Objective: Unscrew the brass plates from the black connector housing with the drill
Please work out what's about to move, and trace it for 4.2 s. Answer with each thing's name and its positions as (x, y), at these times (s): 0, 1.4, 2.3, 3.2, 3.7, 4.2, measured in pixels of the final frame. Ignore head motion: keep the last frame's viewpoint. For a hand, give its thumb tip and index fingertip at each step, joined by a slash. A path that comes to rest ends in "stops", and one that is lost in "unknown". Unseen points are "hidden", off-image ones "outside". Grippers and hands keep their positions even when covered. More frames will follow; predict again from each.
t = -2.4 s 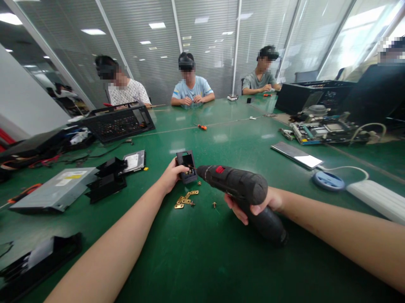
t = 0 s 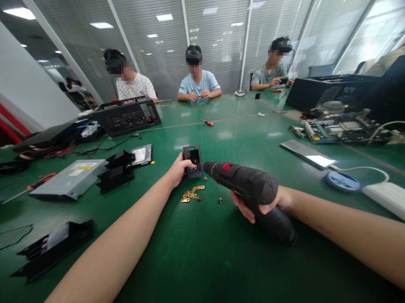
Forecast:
black cordless drill: (257, 190) (256, 189) (255, 191) (256, 189) (253, 184) (261, 180)
left hand: (194, 166)/(193, 155) (193, 167)/(195, 157) (193, 167)/(195, 156) (193, 166)/(195, 156) (187, 149)/(191, 155) (185, 149)/(188, 151)
right hand: (266, 217)/(236, 205) (266, 217)/(237, 205) (264, 218)/(236, 205) (266, 219)/(231, 203) (246, 207)/(225, 171) (238, 190)/(227, 173)

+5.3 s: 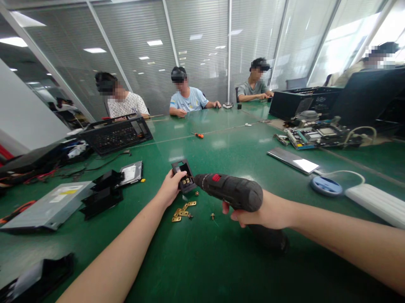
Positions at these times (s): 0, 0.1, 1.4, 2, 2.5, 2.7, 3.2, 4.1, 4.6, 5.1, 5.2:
left hand: (187, 173)/(184, 169) (186, 179)/(184, 171) stops
right hand: (234, 223)/(212, 180) (235, 225)/(212, 181) (234, 223)/(210, 187) (233, 222)/(210, 186) (233, 223)/(209, 187) (232, 224)/(209, 189) (232, 225)/(209, 185) (231, 223)/(211, 187) stops

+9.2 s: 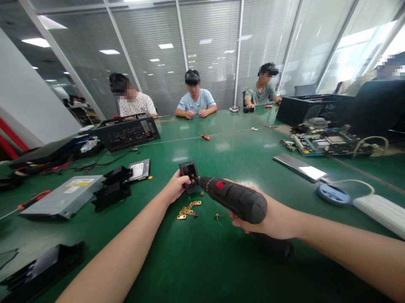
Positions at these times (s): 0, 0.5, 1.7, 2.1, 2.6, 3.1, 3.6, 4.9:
right hand: (233, 227)/(216, 188) (232, 229)/(215, 185) (233, 232)/(214, 185) (233, 228)/(219, 202) (235, 228)/(224, 203) (236, 226)/(218, 196) (236, 228)/(218, 199) (235, 232)/(216, 196)

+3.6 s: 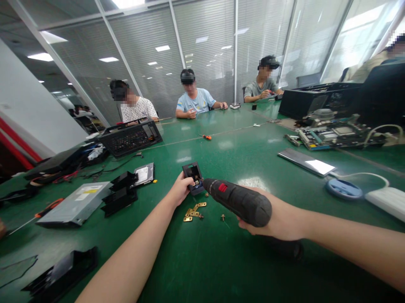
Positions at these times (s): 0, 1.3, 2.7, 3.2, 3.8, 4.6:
right hand: (242, 230)/(223, 201) (241, 234)/(220, 198) (246, 241)/(231, 212) (246, 242)/(231, 216) (246, 244)/(234, 217) (246, 245)/(230, 217)

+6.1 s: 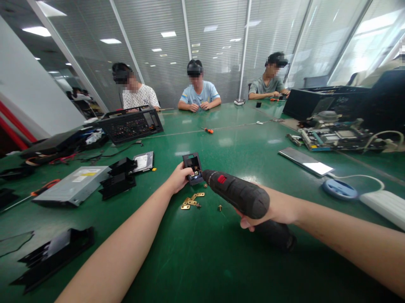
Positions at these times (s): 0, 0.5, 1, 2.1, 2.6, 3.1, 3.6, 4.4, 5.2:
black cordless drill: (251, 200) (249, 203) (248, 201) (250, 201) (250, 202) (250, 202) (255, 196) (260, 187) (259, 190)

